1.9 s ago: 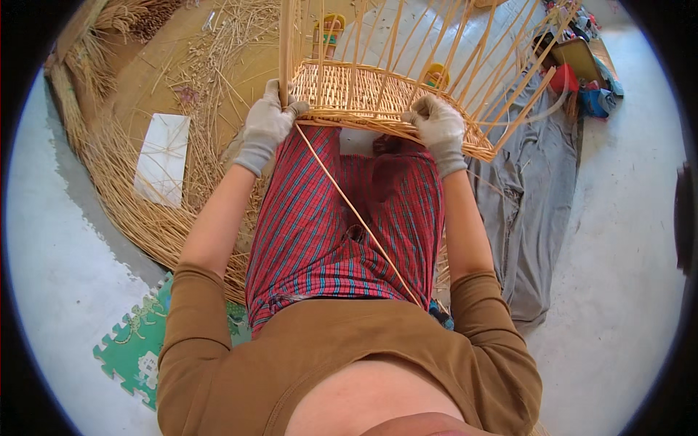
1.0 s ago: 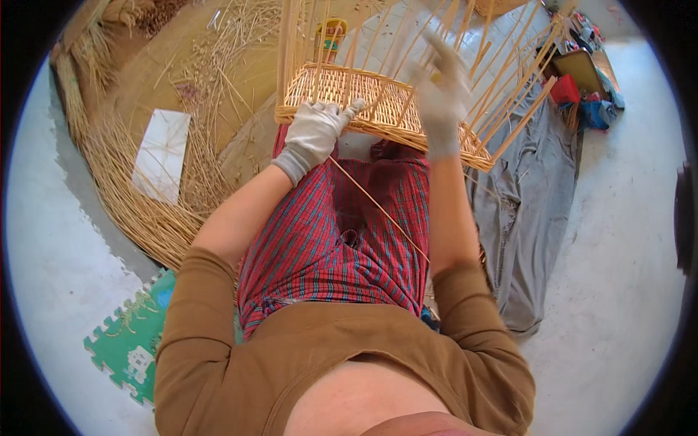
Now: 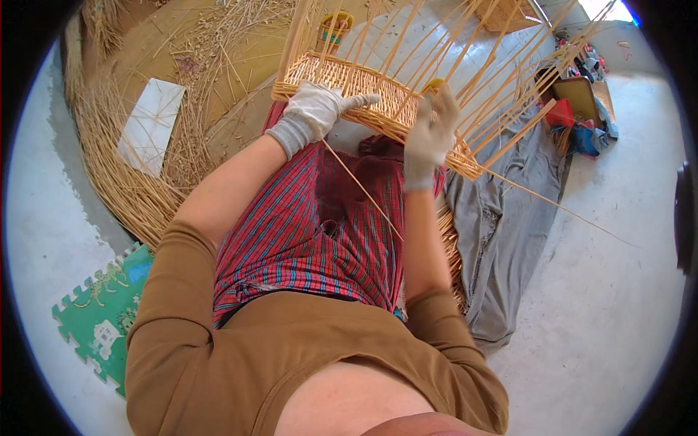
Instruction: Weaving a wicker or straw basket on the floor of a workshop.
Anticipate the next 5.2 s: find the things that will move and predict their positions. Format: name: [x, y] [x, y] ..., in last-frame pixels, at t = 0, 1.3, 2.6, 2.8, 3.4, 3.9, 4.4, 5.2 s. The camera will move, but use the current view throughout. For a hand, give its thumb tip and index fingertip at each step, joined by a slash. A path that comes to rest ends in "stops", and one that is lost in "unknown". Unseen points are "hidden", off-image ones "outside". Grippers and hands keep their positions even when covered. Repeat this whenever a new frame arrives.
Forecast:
unfinished wicker basket with upright stakes: [376, 98] [406, 69] [422, 117] [401, 109] [385, 108] stops
red-handled pruning shears: hidden hidden [364, 280] [408, 249] [400, 148] [382, 143] [368, 159] [332, 133]
long wicker strand ends: [363, 189] [363, 189] [363, 189] [363, 189] [435, 212] [425, 210] [400, 212] [340, 193]
left hand: [334, 107]/[374, 96] [363, 58]/[372, 36] [364, 175]/[398, 121] [429, 161]/[447, 148] [413, 209]/[428, 205] [405, 214]/[420, 208] [385, 226]/[394, 221] [352, 213]/[361, 198]
right hand: [413, 104]/[432, 89] [392, 73]/[415, 63] [357, 276]/[351, 284] [398, 252]/[408, 251] [403, 170]/[428, 157] [393, 156]/[407, 143] [358, 174]/[388, 147] [335, 155]/[345, 122]

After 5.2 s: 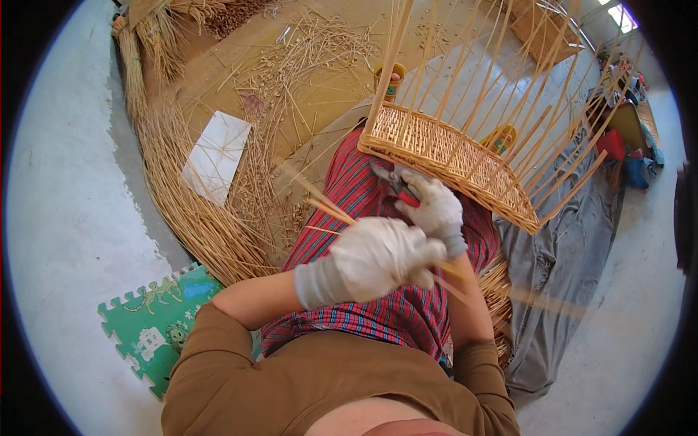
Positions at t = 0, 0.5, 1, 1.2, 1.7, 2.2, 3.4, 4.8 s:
unfinished wicker basket with upright stakes: [449, 158] [449, 158] [449, 158] [442, 148] [422, 154] [420, 166] [457, 169] [451, 171]
red-handled pruning shears: [397, 185] [510, 170] [495, 269] [550, 214] [485, 258] [530, 244] [536, 239] [468, 229]
long wicker strand ends: hidden hidden hidden hidden [527, 304] [527, 304] [527, 304] [433, 286]
left hand: [412, 267]/[421, 254] [228, 255]/[216, 248] [286, 189]/[284, 169] [328, 197]/[331, 187] [454, 269]/[467, 225] [427, 274]/[438, 257] [394, 165]/[401, 143] [436, 295]/[457, 302]
right hand: [399, 206]/[409, 174] [486, 186]/[468, 171] [478, 264]/[482, 259] [529, 211]/[535, 211] [474, 250]/[483, 238] [519, 235]/[523, 230] [525, 226]/[524, 225] [458, 240]/[493, 220]

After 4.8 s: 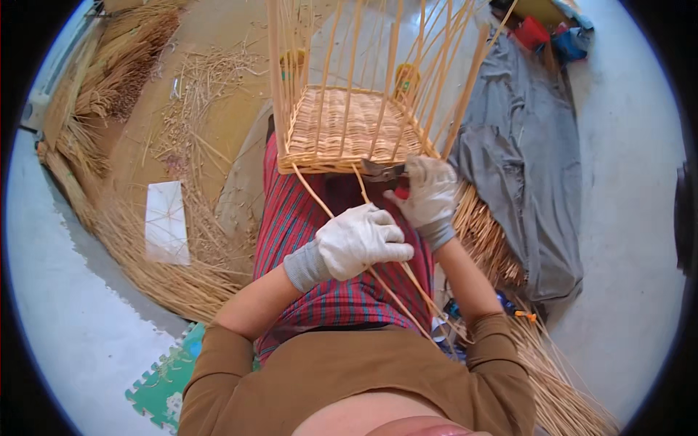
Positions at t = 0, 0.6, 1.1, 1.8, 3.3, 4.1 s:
unfinished wicker basket with upright stakes: [354, 129] [354, 129] [354, 129] [354, 129] [328, 131] [339, 144]
red-handled pruning shears: [393, 177] [339, 182] [325, 177] [454, 196] [455, 223] [488, 178]
long wicker strand ends: [376, 249] [342, 262] [345, 259] hidden hidden hidden
left hand: [380, 257]/[406, 254] [344, 278]/[342, 273] [347, 276]/[351, 270] [220, 307]/[217, 310] [419, 172]/[418, 156] [234, 190]/[221, 176]
right hand: [392, 192]/[412, 155] [339, 207]/[359, 169] [322, 201]/[342, 175] [436, 200]/[432, 198] [441, 217]/[435, 224] [474, 172]/[476, 168]

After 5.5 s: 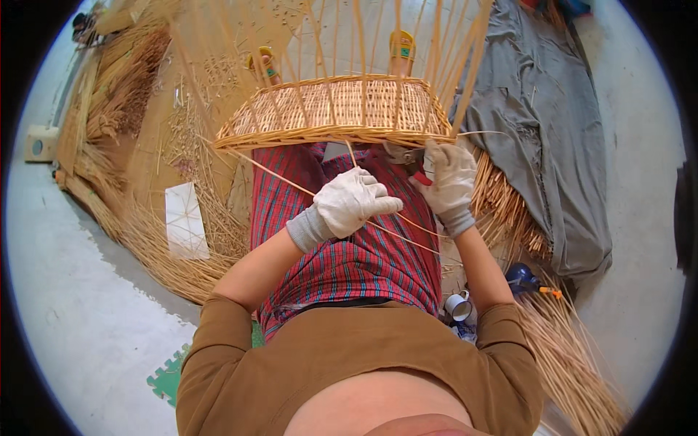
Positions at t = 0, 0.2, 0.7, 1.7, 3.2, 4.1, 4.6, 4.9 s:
unfinished wicker basket with upright stakes: [340, 109] [340, 109] [340, 109] [340, 109] [326, 125] [330, 117] stops
red-handled pruning shears: [410, 163] [381, 147] [319, 157] [313, 176] [457, 190] [409, 160] [356, 162] [333, 172]
long wicker strand ends: [365, 209] [359, 212] [305, 227] [265, 242] hidden hidden hidden hidden
long wicker strand ends: hidden hidden hidden hidden [353, 257] [347, 219] [319, 226] [306, 227]
left hand: [372, 212]/[399, 205] [367, 214]/[392, 207] [300, 243]/[308, 239] [247, 255]/[257, 242] [305, 221]/[305, 208] [346, 226]/[358, 216] [322, 238]/[332, 226] [302, 239]/[318, 223]
right hand: [415, 179]/[433, 142] [388, 162]/[391, 126] [325, 182]/[329, 139] [329, 182]/[323, 153] [453, 171]/[448, 172] [390, 179]/[410, 155] [370, 177]/[369, 148] [340, 193]/[350, 154]

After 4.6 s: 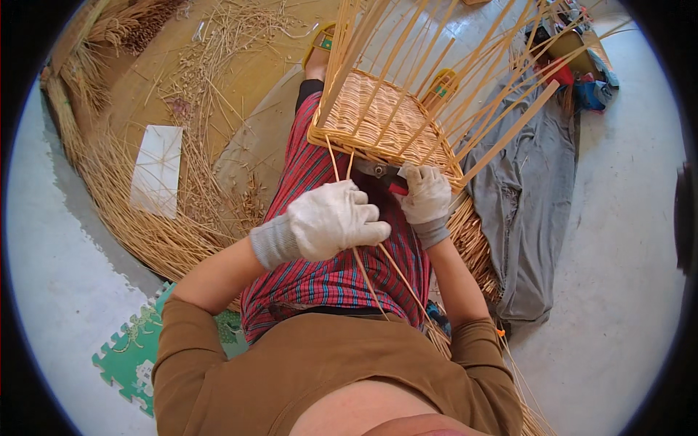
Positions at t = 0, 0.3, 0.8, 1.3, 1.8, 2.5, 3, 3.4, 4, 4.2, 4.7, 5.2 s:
unfinished wicker basket with upright stakes: [384, 123] [384, 123] [384, 123] [384, 123] [384, 123] [379, 121] [382, 124] [378, 121] [387, 122] [406, 111] [411, 66] [440, 59]
red-handled pruning shears: [386, 174] [365, 177] [378, 167] [350, 159] [453, 220] hidden hidden hidden hidden hidden hidden hidden
long wicker strand ends: [360, 229] [349, 227] [347, 231] [342, 221] hidden hidden hidden hidden hidden hidden hidden hidden
left hand: [361, 241]/[377, 233] [341, 237]/[368, 227] [348, 240]/[370, 229] [360, 227]/[375, 214] [178, 222]/[167, 210] [273, 77]/[309, 114] [279, 69]/[314, 102] [265, 72]/[314, 90] [326, 88]/[322, 95] [355, 39]/[347, 51] outside [503, 94]/[488, 110]
right hand: [392, 192]/[406, 167] [363, 198]/[390, 166] [374, 192]/[397, 168] [337, 184]/[374, 157] [431, 220]/[449, 219] [445, 163]/[444, 165] [439, 170]/[467, 159] [403, 171]/[429, 156] [450, 139]/[442, 140] [482, 109]/[471, 115] [503, 70]/[492, 81] [469, 148]/[469, 144]

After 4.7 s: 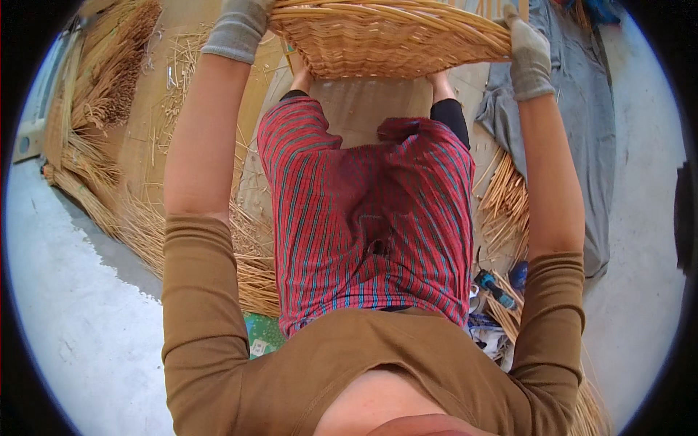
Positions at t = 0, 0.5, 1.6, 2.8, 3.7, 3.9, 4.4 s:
unfinished wicker basket with upright stakes: [387, 38] [407, 31] stops
left hand: outside [400, 300]/[431, 231] [506, 395]/[500, 377] unknown
right hand: [502, 8]/[494, 23] [489, 111]/[489, 104] [442, 224]/[441, 220] unknown

